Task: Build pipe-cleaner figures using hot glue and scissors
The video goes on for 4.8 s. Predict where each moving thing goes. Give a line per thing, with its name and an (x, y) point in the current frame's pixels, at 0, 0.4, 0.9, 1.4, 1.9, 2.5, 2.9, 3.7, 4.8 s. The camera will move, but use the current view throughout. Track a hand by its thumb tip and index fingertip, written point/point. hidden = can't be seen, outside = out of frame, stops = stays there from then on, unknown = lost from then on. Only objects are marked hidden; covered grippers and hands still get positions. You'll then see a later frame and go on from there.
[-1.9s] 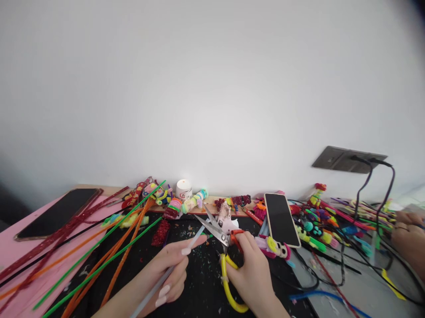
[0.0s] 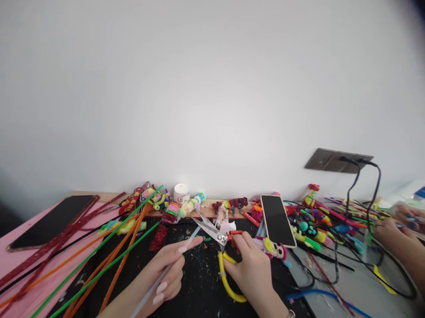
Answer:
translucent hot glue stick: (165, 273) (164, 273) (163, 273) (164, 274) (162, 274) (164, 270) (174, 270) (168, 274) (163, 272)
left hand: (188, 247)/(203, 238) (187, 248)/(203, 239) (186, 251)/(204, 244) (187, 252)/(205, 247) (185, 254)/(203, 248) stops

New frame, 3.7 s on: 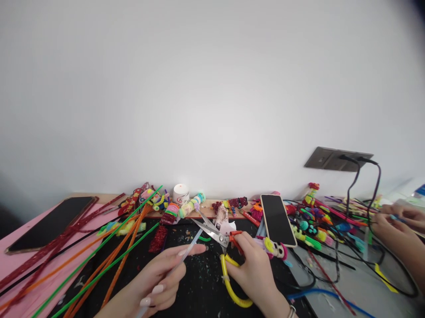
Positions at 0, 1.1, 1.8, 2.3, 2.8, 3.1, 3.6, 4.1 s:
left hand: (184, 253)/(203, 248) (183, 252)/(201, 246) (188, 248)/(202, 237) (188, 249)/(202, 237) (187, 248)/(202, 236) (187, 248)/(202, 237) (190, 249)/(198, 234) (191, 249)/(197, 233)

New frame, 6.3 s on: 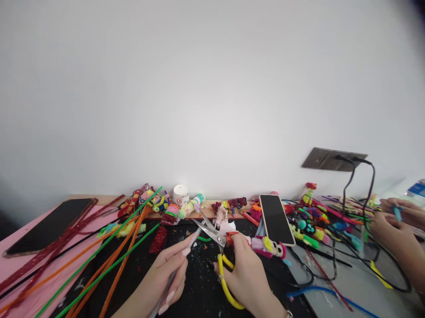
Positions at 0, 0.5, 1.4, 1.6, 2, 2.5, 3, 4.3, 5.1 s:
scissors with yellow and red handles: (221, 242) (219, 245) (222, 243) (223, 243) (223, 245) (216, 256) (206, 265) stops
translucent hot glue stick: (173, 276) (176, 278) (176, 280) (180, 280) (190, 281) (205, 279) (200, 272) (199, 272) (198, 268)
left hand: (190, 249)/(198, 234) (191, 245)/(199, 240) (189, 242)/(197, 251) (194, 246)/(196, 256) (196, 250)/(200, 253) (196, 250)/(199, 257) (194, 253)/(196, 267) (197, 256)/(202, 268) (196, 255)/(201, 264)
right hand: (223, 260)/(227, 245) (223, 261)/(226, 251) (224, 259)/(228, 254) (224, 258)/(229, 256) (223, 260)/(228, 259) (225, 273)/(227, 272) (215, 284)/(218, 281) (216, 287)/(218, 282) (212, 295)/(212, 274)

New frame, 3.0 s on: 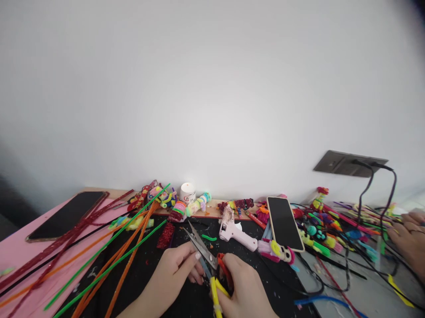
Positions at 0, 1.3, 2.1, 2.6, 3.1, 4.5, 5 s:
left hand: (201, 252)/(203, 266) (204, 255)/(209, 268) (204, 254)/(208, 263) (203, 254)/(210, 264) (203, 256)/(210, 262) (203, 254)/(212, 258) (204, 255)/(209, 264)
right hand: (221, 285)/(224, 281) (222, 288)/(225, 283) (218, 296)/(218, 274) (220, 289)/(220, 277) (220, 291)/(219, 282) (218, 288)/(221, 283) (215, 285)/(221, 285)

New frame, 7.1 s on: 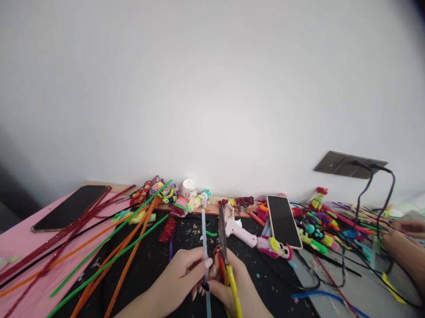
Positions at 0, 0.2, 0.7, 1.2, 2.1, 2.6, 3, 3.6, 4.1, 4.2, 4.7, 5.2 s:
scissors with yellow and red handles: (226, 257) (224, 258) (225, 244) (220, 247) (219, 243) (218, 242) (217, 243) (225, 243) (222, 250) (222, 251) (229, 244) (246, 238)
translucent hot glue stick: (206, 261) (201, 264) (191, 265) (184, 265) (184, 262) (184, 262) (183, 262) (197, 249) (200, 257) (201, 257) (200, 258) (185, 253)
left hand: (214, 261)/(211, 279) (208, 251)/(201, 272) (202, 241)/(209, 247) (200, 240)/(207, 237) (198, 239)/(197, 251) (199, 240)/(199, 251) (198, 237)/(204, 234) (207, 243)/(203, 247) (204, 242)/(205, 256) (205, 243)/(206, 257) (206, 246)/(213, 257) (197, 243)/(211, 235)
right hand: (206, 284)/(217, 273) (209, 276)/(220, 271) (232, 261)/(229, 246) (228, 261)/(226, 245) (227, 259)/(226, 240) (227, 259)/(226, 241) (226, 259)/(225, 242) (227, 259)/(228, 256) (224, 263)/(230, 267) (224, 264)/(229, 268) (229, 257)/(235, 263) (238, 246)/(242, 237)

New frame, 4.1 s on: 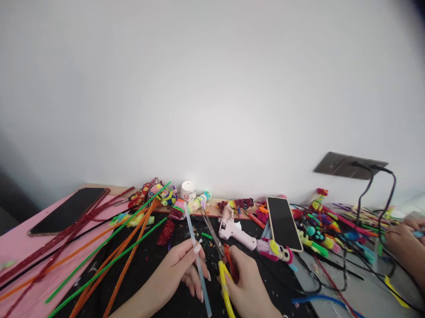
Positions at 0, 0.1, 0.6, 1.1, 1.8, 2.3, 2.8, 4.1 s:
scissors with yellow and red handles: (221, 254) (221, 254) (228, 247) (245, 241) (256, 243) (242, 254) (229, 256) (216, 265)
translucent hot glue stick: (198, 261) (199, 261) (198, 262) (183, 257) (201, 239) (186, 252) (183, 248) (174, 243)
left hand: (202, 246)/(203, 259) (203, 247)/(204, 261) (204, 250)/(212, 261) (195, 247)/(209, 238) (202, 249)/(205, 245) (193, 236)/(183, 260) (184, 225)/(181, 256) (179, 225)/(184, 250)
right hand: (222, 266)/(228, 271) (223, 268)/(228, 272) (228, 260)/(233, 267) (237, 249)/(241, 240) (235, 244)/(239, 246) (220, 263)/(228, 262) (230, 270)/(232, 265) (220, 299)/(225, 270)

